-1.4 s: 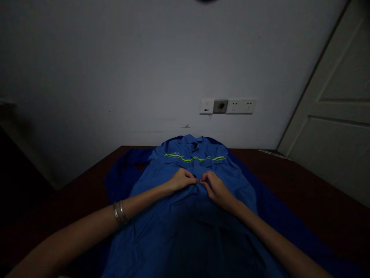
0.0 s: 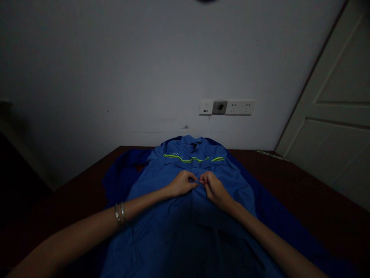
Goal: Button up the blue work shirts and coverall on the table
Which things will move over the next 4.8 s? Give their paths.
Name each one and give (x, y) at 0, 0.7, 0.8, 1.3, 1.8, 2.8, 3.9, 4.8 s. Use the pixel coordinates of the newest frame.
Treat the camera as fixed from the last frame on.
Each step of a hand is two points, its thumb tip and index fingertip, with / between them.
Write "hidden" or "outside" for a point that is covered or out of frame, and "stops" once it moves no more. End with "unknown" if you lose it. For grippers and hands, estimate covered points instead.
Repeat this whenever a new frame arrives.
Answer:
light blue work shirt with reflective stripe: (196, 196) (195, 195) (195, 195) (194, 195) (194, 194) (194, 193) (194, 198) (192, 203)
right hand: (206, 183)/(205, 185) (203, 182)/(198, 180) (201, 183)/(198, 183) (199, 180)/(198, 181) (199, 182)/(198, 181) (202, 181)/(199, 179) (209, 210)/(205, 211) (209, 197)/(204, 195)

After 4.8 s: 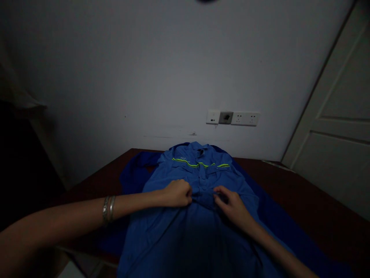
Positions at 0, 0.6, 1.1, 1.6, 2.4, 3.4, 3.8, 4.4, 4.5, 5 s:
light blue work shirt with reflective stripe: (200, 201) (200, 192) (200, 193) (200, 193) (201, 196) (202, 195) (202, 196) stops
left hand: (188, 199)/(189, 200) (191, 154)/(192, 155) (191, 149)/(192, 151) (206, 164)/(204, 167) (208, 170)/(208, 171) (212, 174)/(211, 175) stops
right hand: (216, 196)/(212, 195) (221, 165)/(214, 163) (212, 168)/(209, 162) (218, 171)/(211, 164) (216, 175)/(207, 169) (216, 168)/(214, 164) (216, 169)/(215, 164) (221, 170)/(220, 164) (221, 171)/(220, 164) (217, 173)/(218, 165)

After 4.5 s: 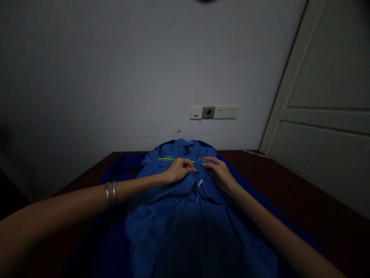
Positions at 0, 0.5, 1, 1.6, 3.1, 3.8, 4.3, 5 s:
left hand: (197, 170)/(195, 171) (196, 170)/(195, 172) (195, 172)/(195, 173) (195, 170)/(195, 173) (195, 172)/(195, 173) (195, 175)/(195, 177) (192, 175)/(195, 176) (191, 178)/(193, 172)
right hand: (204, 166)/(203, 159) (201, 168)/(202, 160) (199, 169)/(199, 163) (200, 169)/(199, 163) (205, 165)/(202, 160) (198, 172)/(198, 167) (197, 176)/(196, 167) (196, 178)/(195, 165)

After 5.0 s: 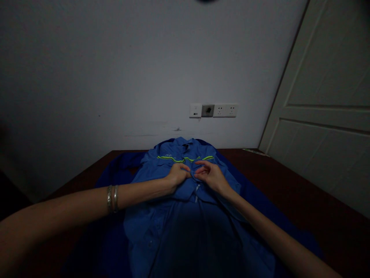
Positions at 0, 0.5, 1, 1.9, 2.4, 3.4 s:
left hand: (189, 177)/(192, 171) (195, 172)/(192, 174) (195, 173)/(191, 171) (192, 176)/(188, 168) (200, 176)/(193, 168) (189, 179)/(188, 177)
right hand: (195, 177)/(194, 164) (196, 176)/(195, 165) (197, 175)/(195, 166) (197, 174)/(199, 165) (198, 173)/(199, 162) (207, 187)/(202, 175)

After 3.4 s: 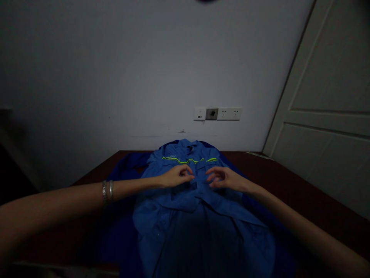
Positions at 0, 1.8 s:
light blue work shirt with reflective stripe: (191, 198) (189, 180)
left hand: (194, 178)/(192, 177) (146, 144)/(145, 144)
right hand: (211, 186)/(206, 175) (222, 141)/(222, 140)

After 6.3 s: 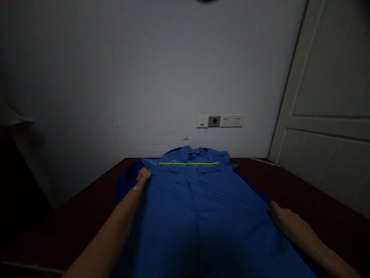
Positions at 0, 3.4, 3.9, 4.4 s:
light blue work shirt with reflective stripe: (194, 203) (187, 187) stops
left hand: (150, 171)/(147, 173) (161, 159)/(161, 159) (179, 151)/(178, 150) (182, 153)/(180, 153)
right hand: (268, 208)/(269, 214) (221, 152)/(221, 153) (204, 152)/(207, 152) (205, 149)/(205, 149)

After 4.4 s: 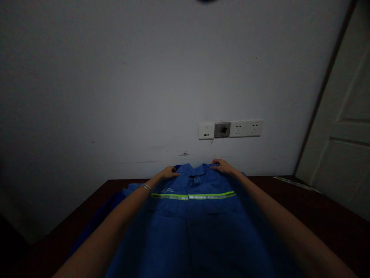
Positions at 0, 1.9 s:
left hand: (181, 174)/(178, 172) (176, 159)/(177, 160)
right hand: (212, 168)/(212, 167) (198, 164)/(196, 158)

